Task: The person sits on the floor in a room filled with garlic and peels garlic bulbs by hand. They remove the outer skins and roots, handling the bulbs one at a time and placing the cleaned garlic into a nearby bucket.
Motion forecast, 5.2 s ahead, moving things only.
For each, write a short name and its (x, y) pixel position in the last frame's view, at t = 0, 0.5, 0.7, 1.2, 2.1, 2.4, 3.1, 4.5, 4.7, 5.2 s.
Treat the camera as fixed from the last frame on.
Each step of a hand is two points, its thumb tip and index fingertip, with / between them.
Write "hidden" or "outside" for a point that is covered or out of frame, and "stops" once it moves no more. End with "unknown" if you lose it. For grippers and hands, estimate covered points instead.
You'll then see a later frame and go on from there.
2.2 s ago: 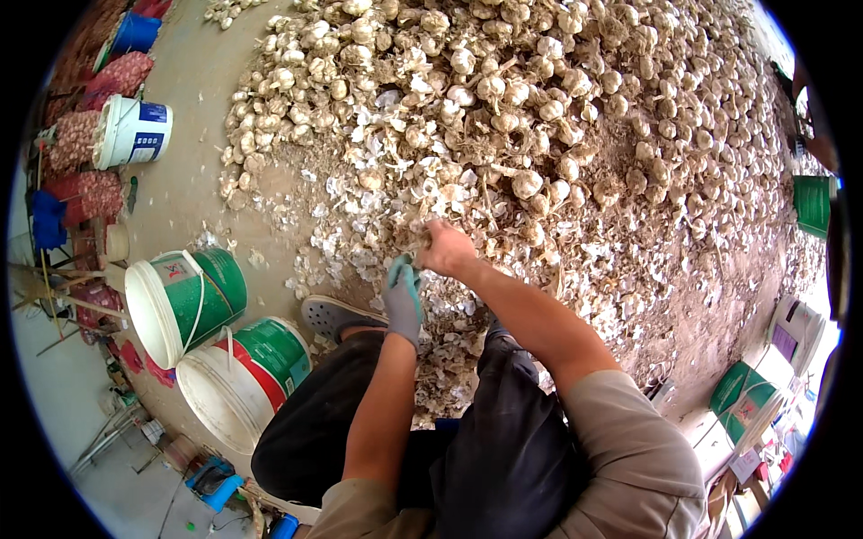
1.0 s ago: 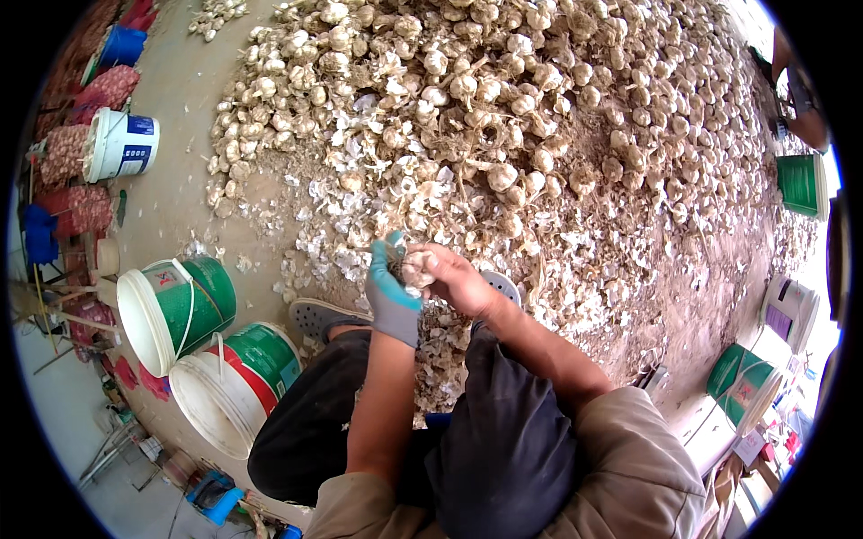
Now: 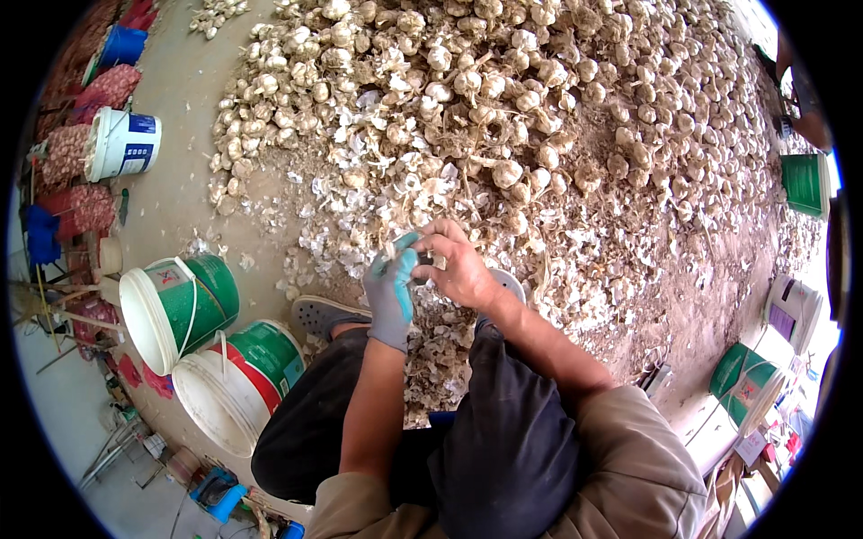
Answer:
garlic bulb: (410, 260) (408, 256) (402, 261) (402, 257) (401, 252) (411, 250) (402, 275) hidden hidden (433, 297)
left hand: (388, 246)/(405, 240) (391, 237)/(406, 229) (371, 230)/(399, 224) (386, 237)/(396, 231) (400, 239)/(404, 229) (384, 234)/(411, 234) (386, 247)/(406, 254) (428, 262)/(420, 236) (420, 250)/(420, 232) (402, 243)/(427, 253)
right hand: (411, 273)/(419, 249) (406, 275)/(413, 256) (409, 275)/(414, 256) (406, 273)/(419, 241) (409, 270)/(414, 244) (417, 265)/(423, 235) (446, 262)/(445, 257) (437, 220)/(421, 236) (429, 235)/(428, 214) (435, 249)/(424, 242)

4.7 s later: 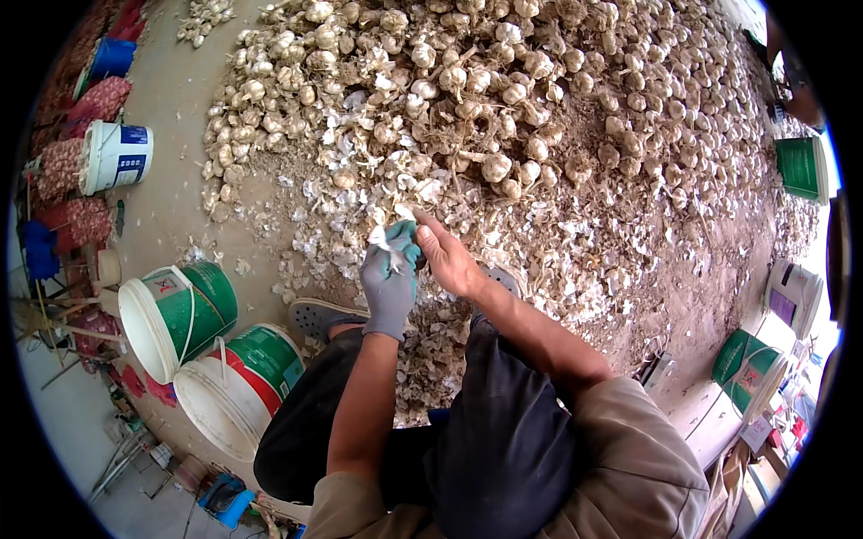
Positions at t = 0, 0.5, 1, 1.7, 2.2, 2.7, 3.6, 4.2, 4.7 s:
garlic bulb: (415, 243) (432, 250) (430, 247) (410, 245) (408, 251) (397, 254) (399, 253) (385, 267) (401, 264)
left hand: (410, 247)/(410, 230) (392, 241)/(419, 250) (427, 249)/(423, 232) (402, 235)/(409, 229) (380, 234)/(399, 223) (364, 234)/(389, 225) (384, 228)/(395, 225) (375, 236)/(391, 228) (374, 238)/(394, 228)
right hand: (418, 232)/(418, 211) (425, 246)/(415, 239) (438, 222)/(428, 235) (414, 262)/(419, 226) (417, 262)/(418, 241) (400, 268)/(403, 244) (401, 271)/(405, 249) (405, 275)/(402, 254) (407, 283)/(404, 253)

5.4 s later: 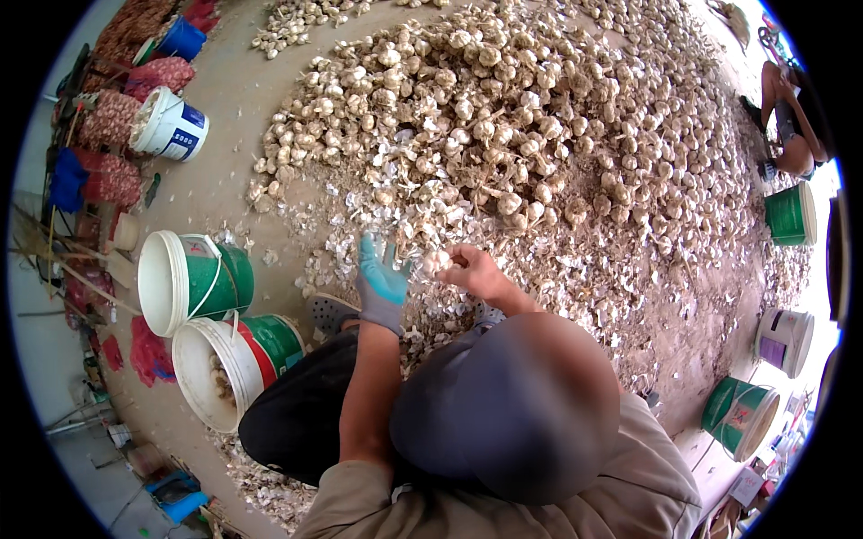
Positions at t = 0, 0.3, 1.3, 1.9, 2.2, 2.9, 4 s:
garlic bulb: (436, 263) (386, 287) hidden hidden hidden hidden hidden
large garlic bulb: (508, 203) (508, 203) (520, 200) (449, 251) (449, 245) stops
left hand: (372, 237)/(387, 230) (388, 261)/(404, 281) (451, 276)/(461, 279) (424, 242)/(454, 248) (421, 232)/(447, 242) (417, 228)/(440, 226) (415, 231)/(432, 231)
right hand: (441, 274)/(441, 261) (412, 301)/(404, 274) (510, 215)/(518, 196) (459, 245)/(456, 250) (442, 256)/(445, 247) (450, 263)/(448, 240) (441, 260)/(441, 245)

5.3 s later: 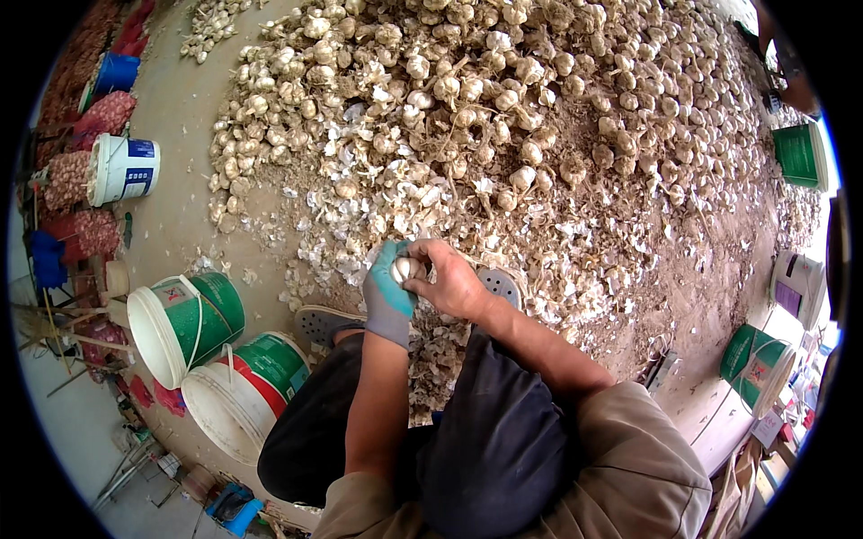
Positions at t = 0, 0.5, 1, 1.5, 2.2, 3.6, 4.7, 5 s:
large garlic bulb: (406, 269) (415, 274) (431, 277) (432, 282) hidden hidden hidden hidden
small garlic bulb: (507, 199) (507, 199) (532, 194) (430, 236) (427, 247) (434, 275) (425, 309) (449, 289)
left hand: (383, 242)/(403, 242) (378, 244)/(410, 239) (401, 256)/(416, 256) (424, 243)/(425, 231) (403, 236)/(409, 222) (412, 200)/(429, 196) (414, 264)/(431, 260) (451, 272)/(451, 260)
right hand: (411, 283)/(410, 248) (424, 279)/(424, 253) (509, 197)/(516, 191) (429, 225)/(427, 227) (422, 251)/(417, 237) (448, 257)/(457, 240) (431, 292)/(440, 270) (460, 266)/(454, 269)

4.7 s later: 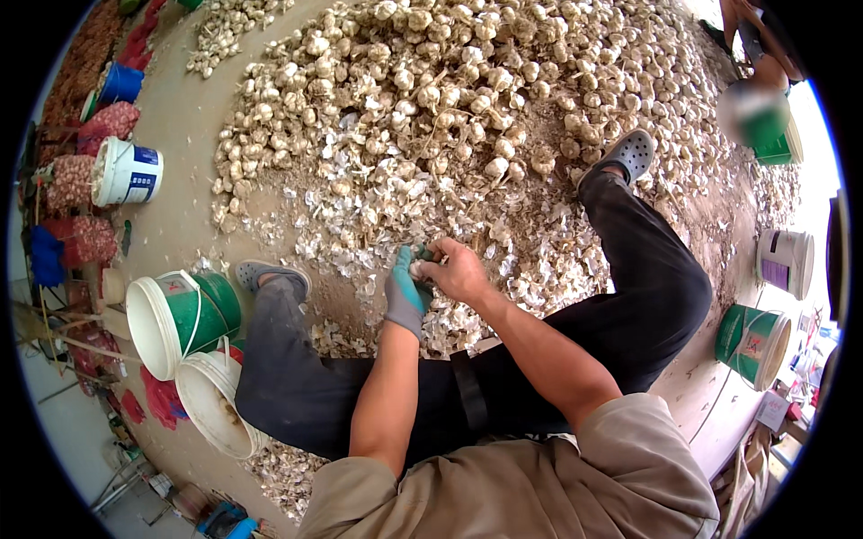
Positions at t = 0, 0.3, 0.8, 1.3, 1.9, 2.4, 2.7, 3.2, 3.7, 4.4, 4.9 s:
small garlic bulb: (419, 269) (443, 255) (437, 258) (423, 262) (429, 248) (183, 308) hidden hidden hidden hidden hidden
brownish garlic bulb: (343, 187) (343, 187) (343, 187) (343, 187) hidden hidden hidden (351, 181) (438, 225) (460, 259) (443, 252)
left hand: (410, 245)/(426, 243) (443, 250)/(444, 243) (427, 246)/(440, 240) (408, 246)/(433, 240) (398, 247)/(437, 242) (164, 333)/(174, 305) (232, 262)/(252, 253) (359, 190)/(350, 184) (418, 203)/(441, 212) (431, 235)/(451, 226) (401, 229)/(419, 221)
right hand: (425, 266)/(433, 249) (451, 247)/(447, 251) (435, 270)/(439, 251) (426, 276)/(434, 261) (428, 265)/(435, 252) (381, 280)/(381, 263) (416, 262)/(419, 254) (453, 259)/(454, 258) (435, 240)/(429, 210) (474, 219)/(470, 218) (427, 249)/(437, 249)

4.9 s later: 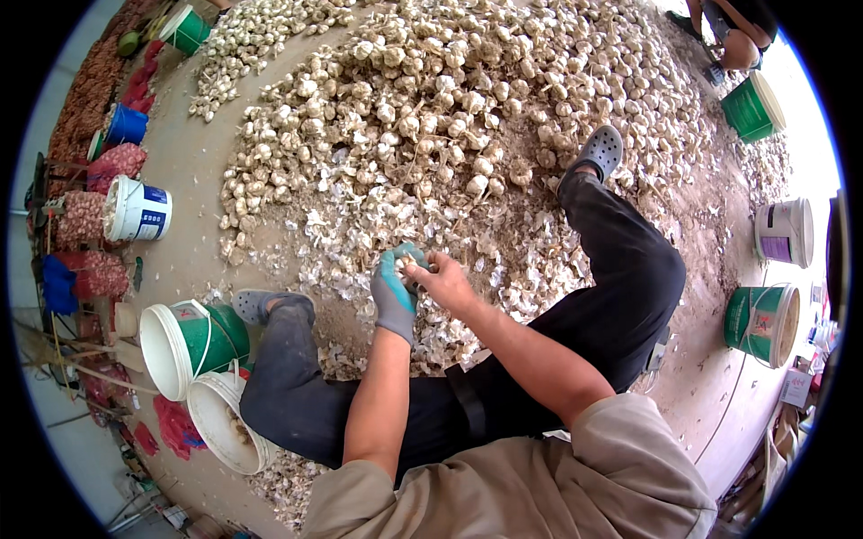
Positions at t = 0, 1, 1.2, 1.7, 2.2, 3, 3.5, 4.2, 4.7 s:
brownish garlic bulb: (406, 267) (391, 270) (391, 257) (402, 256) (398, 279) (397, 277) (401, 263) (397, 263) (390, 283)
left hand: (372, 255)/(388, 247) (372, 247)/(390, 242) (401, 253)/(399, 244) (393, 252)/(408, 244) (389, 259)/(399, 258) (385, 257)/(397, 252) (385, 253)/(404, 253) (374, 253)/(398, 240) (380, 265)/(393, 262)
right hand: (396, 270)/(407, 271) (402, 275)/(407, 263) (404, 275)/(411, 264) (412, 267)/(411, 246) (397, 287)/(400, 264) (398, 289)/(401, 264) (407, 280)/(408, 253) (404, 279)/(407, 259) (390, 294)/(393, 273)

